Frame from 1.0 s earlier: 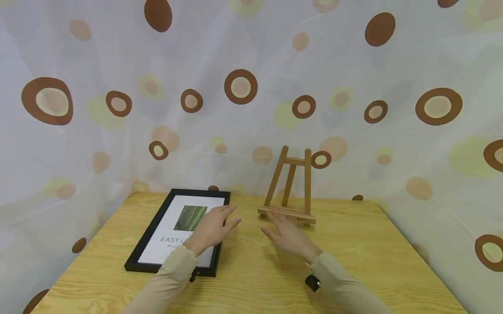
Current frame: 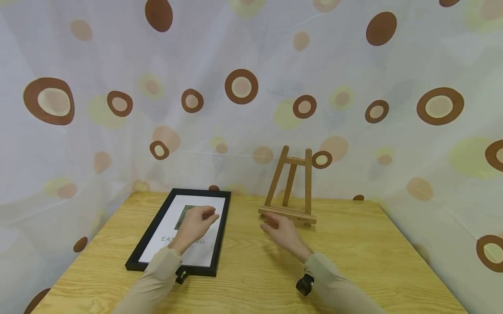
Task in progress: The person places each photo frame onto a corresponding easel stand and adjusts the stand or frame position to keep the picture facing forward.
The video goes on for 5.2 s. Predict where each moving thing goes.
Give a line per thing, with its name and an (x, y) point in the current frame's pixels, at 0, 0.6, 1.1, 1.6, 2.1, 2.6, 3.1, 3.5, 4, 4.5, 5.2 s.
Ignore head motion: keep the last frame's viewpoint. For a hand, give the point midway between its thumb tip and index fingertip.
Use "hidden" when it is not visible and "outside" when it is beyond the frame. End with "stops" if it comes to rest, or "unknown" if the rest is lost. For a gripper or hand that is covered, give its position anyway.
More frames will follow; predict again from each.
left hand: (225, 210) (203, 208) (185, 211) (161, 220) (153, 230) (154, 232) (155, 233) (160, 231) (159, 229) (157, 233) (158, 236)
right hand: (268, 216) (258, 220) (251, 225) (238, 234) (232, 239) (233, 240) (232, 241) (229, 243) (230, 242) (232, 243) (234, 244)

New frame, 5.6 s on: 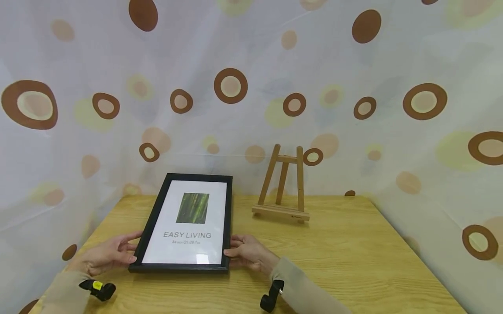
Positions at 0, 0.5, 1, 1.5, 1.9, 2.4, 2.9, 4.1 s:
black photo frame with Easy Living print: (189, 218) (195, 209) (203, 203) (211, 198) (216, 192) (223, 186) (233, 181) (262, 165)
left hand: (151, 241) (157, 237) (169, 236) (176, 231) (184, 226) (191, 222) (199, 218) (226, 201)
right hand: (232, 241) (241, 233) (248, 229) (253, 228) (260, 223) (266, 220) (275, 215) (301, 202)

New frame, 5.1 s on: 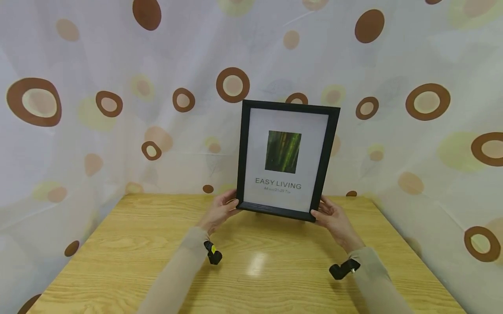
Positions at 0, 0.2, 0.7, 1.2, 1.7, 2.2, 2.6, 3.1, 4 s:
small wooden easel stand: hidden hidden hidden (284, 214) (284, 214) (283, 215) (283, 214) (280, 214) (272, 216)

